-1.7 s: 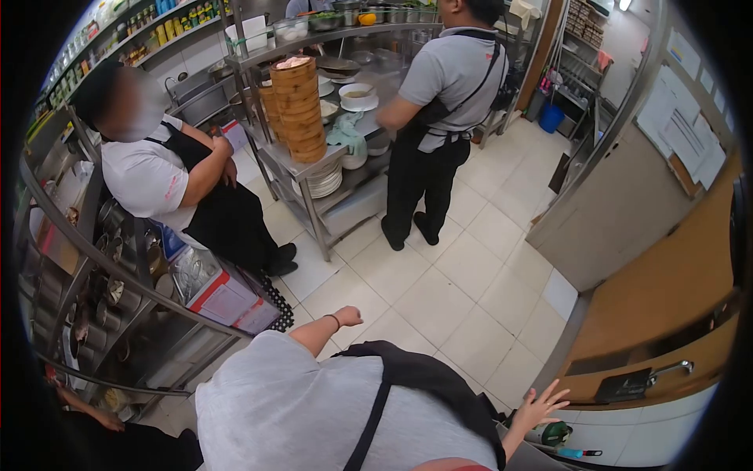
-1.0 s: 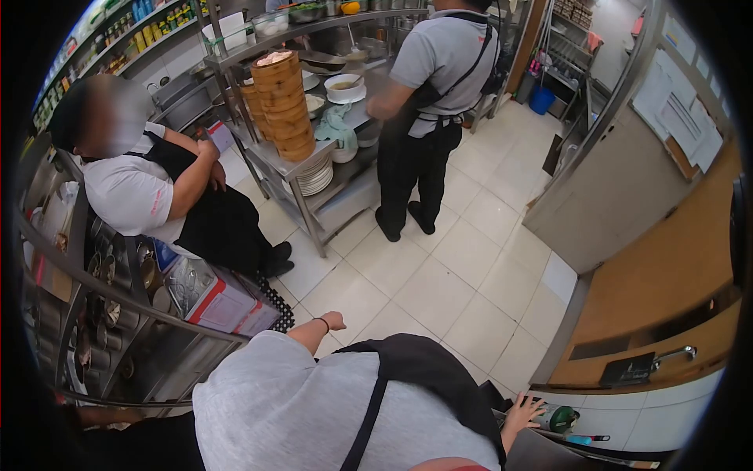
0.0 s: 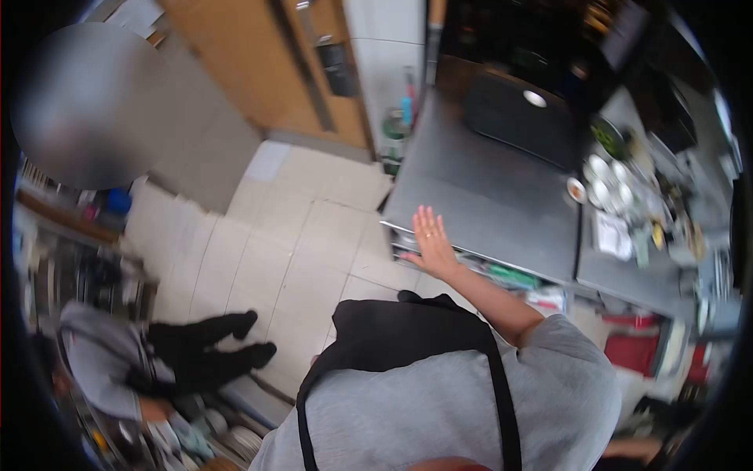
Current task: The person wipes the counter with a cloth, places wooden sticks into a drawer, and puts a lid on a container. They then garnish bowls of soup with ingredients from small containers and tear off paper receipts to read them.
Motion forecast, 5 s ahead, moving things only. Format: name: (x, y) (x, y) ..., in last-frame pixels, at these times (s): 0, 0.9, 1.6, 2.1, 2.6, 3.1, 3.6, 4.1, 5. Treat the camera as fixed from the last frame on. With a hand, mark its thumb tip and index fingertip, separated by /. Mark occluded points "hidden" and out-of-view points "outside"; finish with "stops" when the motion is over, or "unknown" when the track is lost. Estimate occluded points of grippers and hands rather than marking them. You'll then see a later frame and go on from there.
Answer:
green cleaning cloth: hidden (643, 250) (643, 250) (646, 247) (667, 272) (676, 272) stops
left hand: (327, 352)/(325, 354) (474, 288)/(467, 288) (615, 348)/(617, 347) (643, 296)/(642, 295) (644, 267)/(644, 260) (651, 255)/(652, 251) (696, 244)/(697, 238) unknown
right hand: (404, 254)/(417, 212) (545, 281)/(559, 262) (633, 326)/(635, 324) (650, 257)/(653, 250) (670, 282)/(672, 274) (680, 278)/(679, 276) (721, 267)/(723, 261) unknown

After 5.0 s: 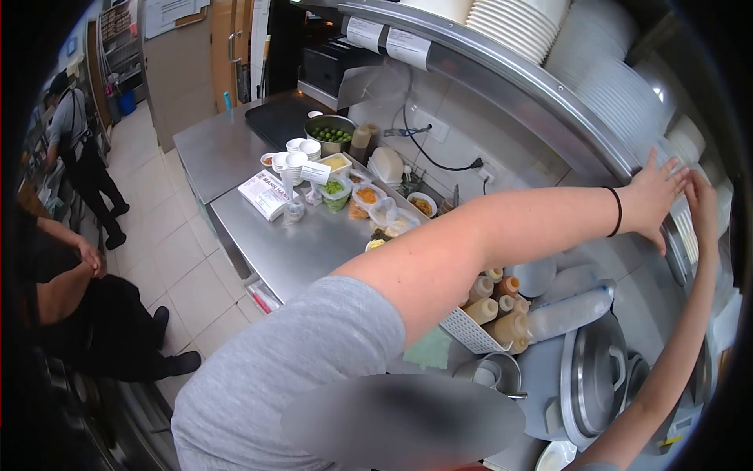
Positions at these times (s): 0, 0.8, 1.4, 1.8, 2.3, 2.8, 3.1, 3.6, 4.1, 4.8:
clear round plastic lid: hidden hidden (381, 342) (384, 345) (387, 337) (387, 350) (381, 360) (369, 340) (374, 347) (369, 352)

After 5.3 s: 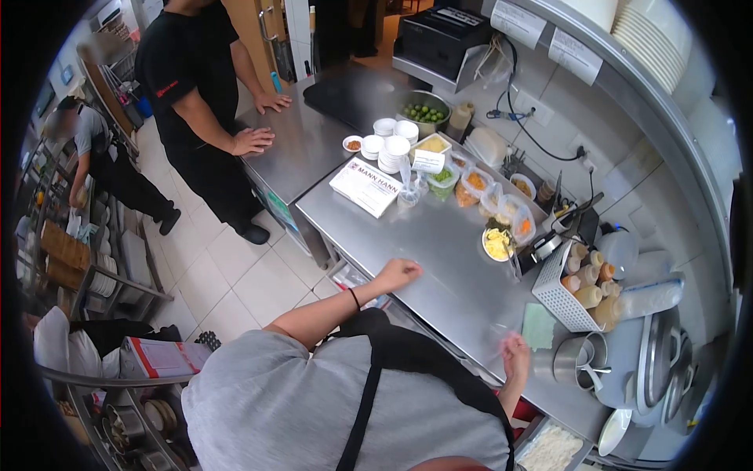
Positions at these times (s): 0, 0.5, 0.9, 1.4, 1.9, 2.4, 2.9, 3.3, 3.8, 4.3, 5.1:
clear round plastic lid: (492, 344) (480, 334) (522, 340) (484, 324) (478, 323) (473, 330) (469, 312) (478, 285) (471, 308) (445, 282) (424, 296)
left hand: (419, 270)/(420, 269) (419, 275)/(419, 273) (419, 277)/(419, 275) (412, 282)/(412, 280) (414, 282)/(415, 280) (415, 287)/(415, 285) (445, 288)/(450, 291) (455, 268)/(460, 271) (449, 290)/(451, 292) (418, 280)/(422, 282) (402, 285)/(402, 284)
right hand: (518, 340)/(518, 332) (503, 338)/(504, 334) (538, 331)/(537, 325) (501, 333)/(504, 330) (499, 333)/(499, 329) (489, 339)/(489, 336) (494, 322)/(493, 318) (517, 317)/(489, 306) (514, 314)/(477, 302) (479, 285)/(444, 289) (477, 281)/(442, 283)

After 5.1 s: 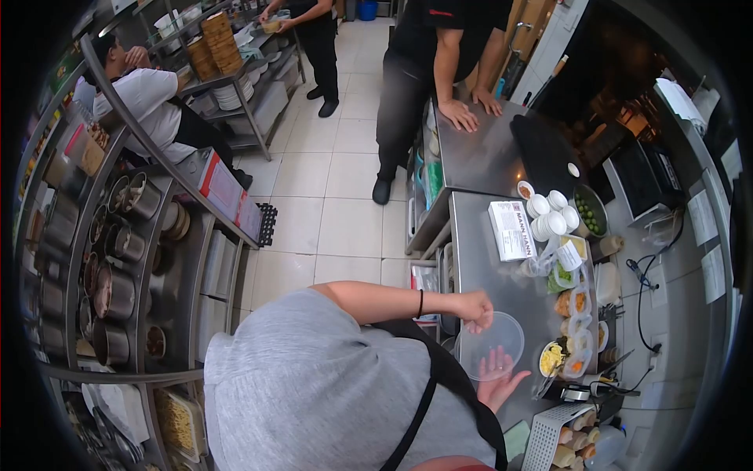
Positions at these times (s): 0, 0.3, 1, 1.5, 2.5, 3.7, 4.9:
clear round plastic lid: (491, 346) (499, 353) (495, 352) (494, 357) (501, 376) (528, 403) (491, 161)
left hand: (487, 324)/(487, 324) (493, 327)/(492, 328) (489, 330)/(489, 330) (489, 334)/(489, 334) (494, 356)/(493, 356) (522, 382)/(518, 381) (429, 150)/(432, 157)
right hand: (531, 370)/(507, 349) (535, 375)/(512, 354) (531, 371)/(514, 358) (525, 375)/(518, 366) (524, 389)/(528, 384) (550, 411)/(555, 407) (512, 163)/(513, 165)

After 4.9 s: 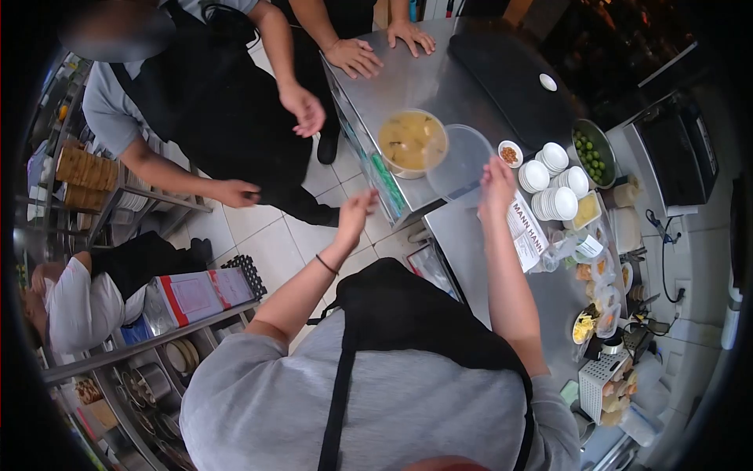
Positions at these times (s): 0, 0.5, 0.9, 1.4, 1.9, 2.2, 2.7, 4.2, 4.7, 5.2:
clear round plastic lid: (460, 162) (413, 139) (414, 137) (414, 139) (414, 138) (415, 138) (416, 137) (420, 137) (443, 148) (535, 221)
plastic tub of soup: (412, 142) (412, 142) (412, 142) (413, 142) (413, 142) (415, 141) (416, 141) (419, 141) (440, 152) (529, 219)
left hand: (368, 189)/(377, 190) (382, 119)/(381, 115) (385, 116)/(384, 114) (397, 104)/(398, 115) (400, 104)/(400, 115) (402, 103)/(403, 113) (402, 105)/(402, 114) (388, 130)/(385, 129) (409, 137)/(406, 135) (504, 191)/(501, 191)
right hand: (493, 157)/(493, 154) (444, 130)/(448, 127) (442, 129)/(447, 124) (440, 115)/(438, 125) (439, 114)/(440, 124) (436, 110)/(435, 116) (434, 107)/(433, 115) (452, 147)/(453, 145) (475, 162)/(475, 159) (560, 244)/(559, 240)

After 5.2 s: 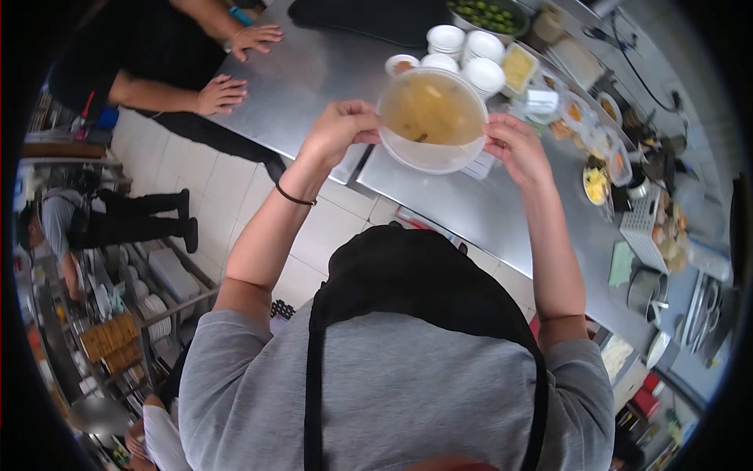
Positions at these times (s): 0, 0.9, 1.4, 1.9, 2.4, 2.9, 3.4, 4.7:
clear round plastic lid: (432, 119) (583, 229) (580, 226) (573, 222) (573, 222) (573, 222) (562, 215) (568, 220)
plastic tub of soup: (432, 120) (575, 225) (575, 225) (575, 225) (575, 225) (575, 225) (560, 216) (566, 221)
strip of clear tape: hidden hidden hidden (623, 205) (610, 278) (590, 247) (563, 229) (568, 238)
left hand: (382, 114)/(382, 115) (581, 215)/(579, 186) (591, 234)/(594, 195) (628, 205)/(627, 207) (634, 204)/(628, 206) (595, 161)/(589, 143) (554, 182)/(554, 179) (360, 256)/(355, 262)
right hand: (488, 121)/(486, 117) (599, 228)/(606, 216) (590, 225)/(607, 207) (631, 194)/(626, 198) (599, 293)/(599, 291) (578, 287)/(579, 292) (558, 249)/(562, 246) (563, 105)/(561, 99)

